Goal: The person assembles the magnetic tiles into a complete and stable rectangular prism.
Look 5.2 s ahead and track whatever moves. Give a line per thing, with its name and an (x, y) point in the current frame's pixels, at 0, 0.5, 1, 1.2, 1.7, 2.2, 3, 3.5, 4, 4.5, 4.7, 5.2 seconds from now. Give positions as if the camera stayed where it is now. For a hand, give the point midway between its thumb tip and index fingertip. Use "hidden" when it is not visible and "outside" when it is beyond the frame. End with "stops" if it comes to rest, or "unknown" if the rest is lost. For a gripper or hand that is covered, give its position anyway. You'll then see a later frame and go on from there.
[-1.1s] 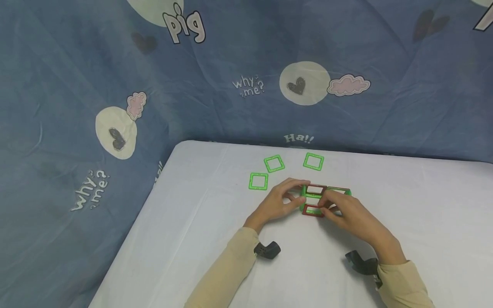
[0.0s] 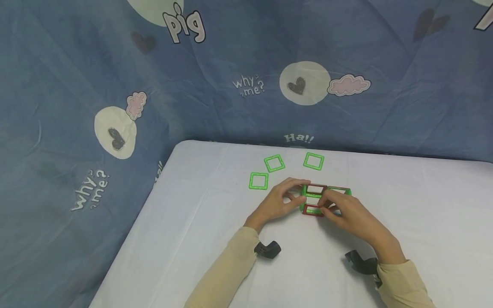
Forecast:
right hand: (312, 209) (312, 209) (312, 209) (312, 209) (312, 205) (323, 192) (342, 182) (338, 183) (329, 182) (321, 178) stops

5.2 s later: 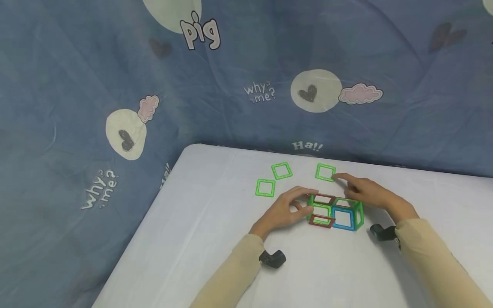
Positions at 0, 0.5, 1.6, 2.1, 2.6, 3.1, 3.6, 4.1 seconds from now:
green square magnetic tile: (326, 173) (330, 176) (348, 183) (355, 178) (356, 182) (356, 188) (356, 198) (353, 212)
right hand: (330, 185) (330, 188) (350, 185) (357, 178) (361, 184) (362, 192) (363, 202) (361, 211)

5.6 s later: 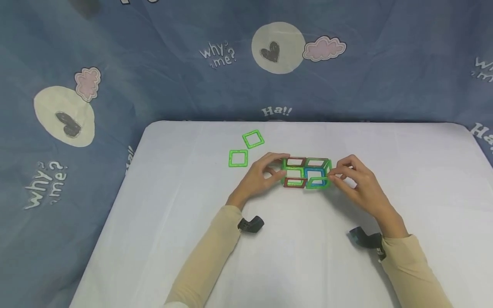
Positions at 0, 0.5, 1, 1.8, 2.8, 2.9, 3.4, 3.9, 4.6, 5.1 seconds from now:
left hand: (280, 165) (279, 169) (277, 170) (278, 168) (272, 162) (271, 163) (269, 163) (255, 158) (238, 163) (237, 162)
right hand: (322, 179) (319, 185) (318, 186) (323, 177) (316, 188) stops

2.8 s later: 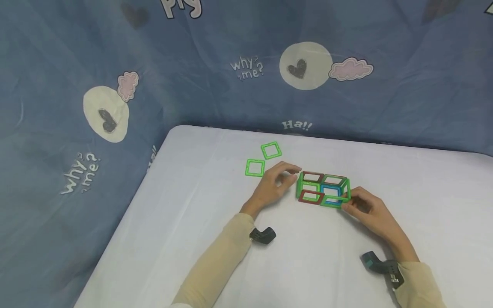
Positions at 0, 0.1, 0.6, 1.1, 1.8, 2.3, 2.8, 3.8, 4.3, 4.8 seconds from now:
green square magnetic tile: (255, 168) (255, 168) (255, 168) (255, 168) (255, 168) (254, 169) (254, 169) (260, 167) (271, 168) (281, 172)
left hand: (290, 173) (290, 173) (287, 173) (274, 167) (257, 171) (256, 169) (255, 168) (261, 166) (272, 169) (282, 174)

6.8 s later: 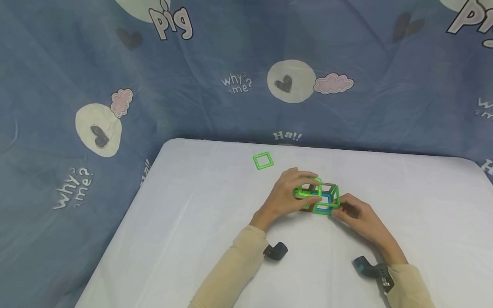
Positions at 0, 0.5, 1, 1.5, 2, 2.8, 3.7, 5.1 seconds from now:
green square magnetic tile: (310, 187) (318, 189) (324, 191) stops
left hand: (312, 193) (319, 196) (326, 196) (328, 196) (329, 197) (328, 198) (329, 196) (266, 161)

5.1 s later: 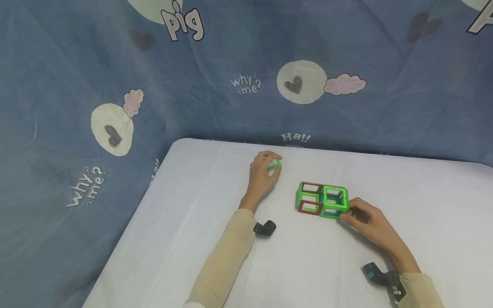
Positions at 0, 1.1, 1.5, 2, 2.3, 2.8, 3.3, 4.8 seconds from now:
green square magnetic tile: (273, 164) (275, 166) (282, 165) (292, 169) (297, 172) (302, 177) (309, 186) (312, 194)
left hand: (274, 162) (269, 163) (275, 163) (284, 168) (288, 172) (291, 177) (301, 186) (305, 194)

